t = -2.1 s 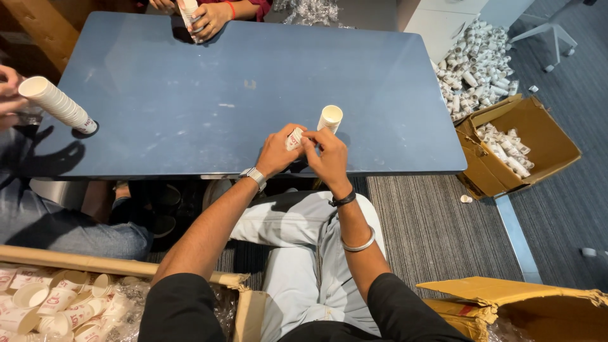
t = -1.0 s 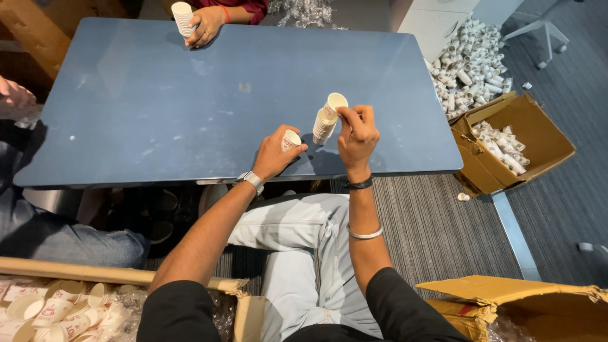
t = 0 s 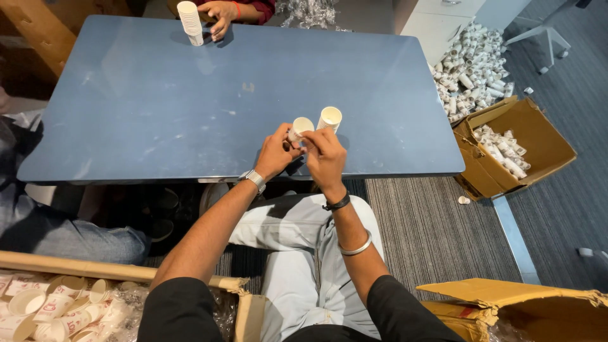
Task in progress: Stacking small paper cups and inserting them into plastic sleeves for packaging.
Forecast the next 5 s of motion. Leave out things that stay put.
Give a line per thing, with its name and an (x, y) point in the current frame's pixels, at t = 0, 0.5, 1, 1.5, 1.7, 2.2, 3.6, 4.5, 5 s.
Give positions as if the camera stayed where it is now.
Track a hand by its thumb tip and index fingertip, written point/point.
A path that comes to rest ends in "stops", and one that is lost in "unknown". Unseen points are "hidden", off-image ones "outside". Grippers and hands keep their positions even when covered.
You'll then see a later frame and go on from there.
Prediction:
handful of paper cups: hidden hidden hidden hidden hidden outside (290, 132) (270, 140) (279, 147)
small white paper cup: (300, 129) (331, 113) hidden hidden hidden hidden hidden hidden hidden
small white paper cup: hidden hidden hidden hidden hidden hidden hidden (321, 120) (326, 102)
left hand: (302, 150)/(297, 132) (307, 150)/(299, 132) (303, 152)/(292, 125) outside outside outside (290, 118)/(297, 117) (271, 127)/(274, 124) (279, 138)/(282, 136)
right hand: (307, 138)/(304, 132) (341, 123)/(334, 115) (336, 130)/(335, 115) (290, 161)/(289, 152) (286, 165)/(280, 151) (267, 171)/(264, 154) (310, 135)/(296, 136) (331, 124)/(336, 109) (333, 111)/(327, 104)

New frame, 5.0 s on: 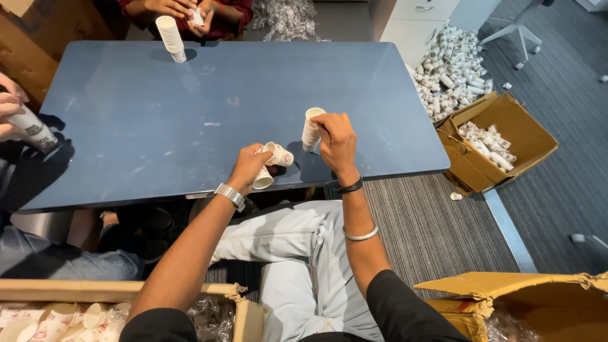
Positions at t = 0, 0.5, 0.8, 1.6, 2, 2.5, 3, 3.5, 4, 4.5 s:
handful of paper cups: (271, 162) (265, 163) (261, 162) (266, 160) (264, 154) (264, 150) (265, 148) (267, 156) stops
small white paper cup: hidden (275, 155) (282, 151) (287, 163) stops
small white paper cup: hidden hidden hidden (284, 144) (284, 139) (320, 113) hidden hidden hidden hidden
small white paper cup: hidden hidden hidden hidden hidden (277, 134) (277, 133) (290, 136) (322, 112) hidden
left hand: (270, 153)/(274, 151) (271, 153)/(272, 152) (277, 148)/(275, 147) (281, 160)/(279, 146) (281, 155)/(277, 141) (277, 148)/(273, 136) (277, 147)/(273, 134) (286, 153)/(284, 137) (284, 149)/(284, 135) (283, 149)/(283, 135)
right hand: (321, 124)/(316, 118) (290, 153)/(286, 142) (287, 157)/(287, 152) (292, 151)/(293, 147) (293, 150)/(293, 144) (331, 120)/(330, 116) (300, 139)/(310, 114) (293, 149)/(292, 142) (332, 124)/(326, 118) (309, 131)/(312, 115)

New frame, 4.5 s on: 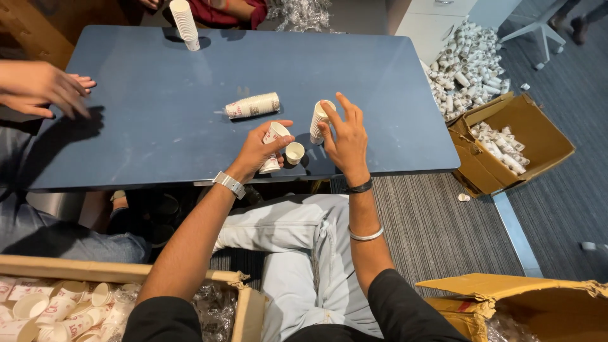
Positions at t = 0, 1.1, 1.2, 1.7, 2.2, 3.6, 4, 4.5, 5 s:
handful of paper cups: (273, 147) (272, 165) (271, 163) (267, 153) (270, 147) hidden hidden hidden hidden
small white paper cup: (277, 134) (328, 103) hidden hidden hidden hidden hidden hidden hidden
small white paper cup: hidden hidden hidden hidden (275, 150) (323, 107) hidden hidden hidden
small white paper cup: hidden hidden hidden hidden hidden (281, 126) (282, 122) (322, 91) (326, 100)
left hand: (291, 138)/(292, 125) (288, 137)/(292, 128) (285, 135)/(290, 126) (260, 115)/(275, 119) (244, 114)/(268, 116) (279, 126)/(282, 118) (277, 122)/(283, 117) (284, 127)/(289, 119) (283, 127)/(286, 123)
right hand: (318, 121)/(322, 105) (339, 113)/(334, 105) (332, 113)/(331, 103) (303, 131)/(313, 110) (282, 147)/(283, 140) (329, 100)/(326, 95) (307, 120)/(307, 111) (331, 97)/(332, 95) (335, 105)/(334, 103)

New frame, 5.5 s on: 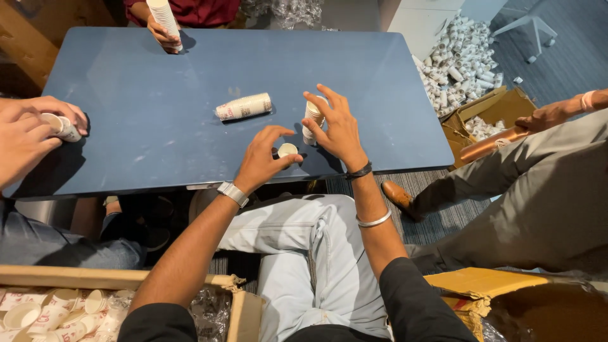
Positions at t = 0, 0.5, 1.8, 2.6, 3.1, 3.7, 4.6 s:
tall stack of paper cups: (313, 120) (314, 118) (299, 136) (299, 142) (310, 139) (313, 141) (305, 141)
small white paper cup: (287, 152) (288, 155) (250, 135) stops
left hand: (300, 157)/(291, 133) (294, 166)/(294, 149) (283, 129)/(284, 115) (294, 138)/(285, 123) (292, 134)/(284, 117) (288, 131)/(284, 114) (74, 314)/(54, 314)
right hand: (301, 122)/(306, 94) (297, 127)/(312, 93) (293, 144)/(307, 118) (301, 148)/(296, 123) (319, 147)/(308, 123) (328, 151)/(307, 118) (329, 136)/(306, 117)

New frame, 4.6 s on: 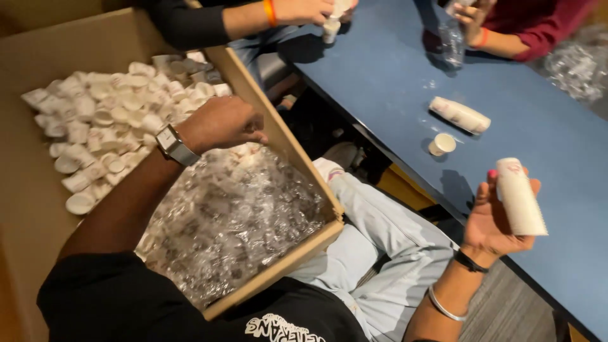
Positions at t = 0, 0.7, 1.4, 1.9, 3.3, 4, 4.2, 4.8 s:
tall stack of paper cups: (521, 197) (507, 195) (546, 228) (547, 252) (495, 240) (501, 230) (498, 226) (499, 225)
clear plastic sleeve: hidden (223, 192) (418, 143) (511, 209) (517, 177) (509, 168) (512, 168) (530, 175)
left hand: (265, 142)/(256, 131) (221, 199)/(218, 198) (419, 124)/(422, 118) (511, 193)/(523, 194) (492, 195)/(485, 190) (494, 207)/(493, 201) (491, 210)/(493, 204) (494, 217)/(496, 212)
right hand: (532, 214)/(528, 179) (522, 217)/(521, 180) (555, 267)/(570, 215) (570, 281)/(570, 240) (516, 285)/(497, 223) (499, 252)/(515, 222) (488, 243)/(532, 225) (488, 232)/(517, 222)

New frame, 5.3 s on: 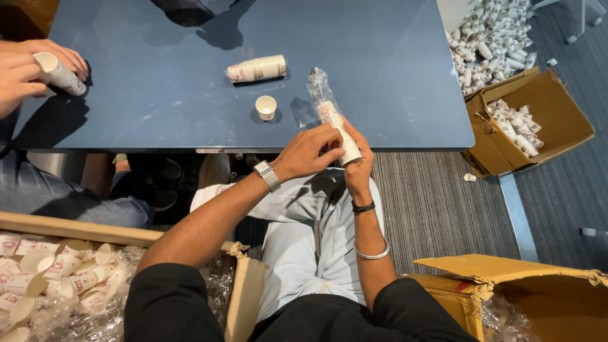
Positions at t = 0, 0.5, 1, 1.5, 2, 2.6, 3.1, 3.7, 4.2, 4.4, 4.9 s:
tall stack of paper cups: (338, 133) (338, 133) (334, 130) (331, 133) (336, 131) (337, 129) (327, 126) (316, 126) (319, 118) stops
clear plastic sleeve: (323, 100) (327, 118) (333, 128) (332, 133) (337, 134) (339, 132) (332, 122) (317, 120) stops
left hand: (342, 153)/(336, 146) (331, 124)/(318, 114) (345, 146)/(341, 139) (338, 129)/(331, 124) (341, 138)/(328, 139) (334, 141)/(300, 96) (331, 148)/(319, 127) (328, 149)/(324, 114) (329, 134)/(317, 91) (325, 131)/(316, 95) (325, 133)/(321, 108)
right hand: (341, 148)/(346, 124) (348, 141)/(351, 129) (339, 145)/(353, 125) (335, 149)/(347, 134) (340, 150)/(349, 133) (342, 145)/(353, 129) (340, 151)/(360, 123) (318, 106)/(323, 101) (320, 95)/(334, 80) (314, 99)/(328, 67) (327, 106)/(334, 101)

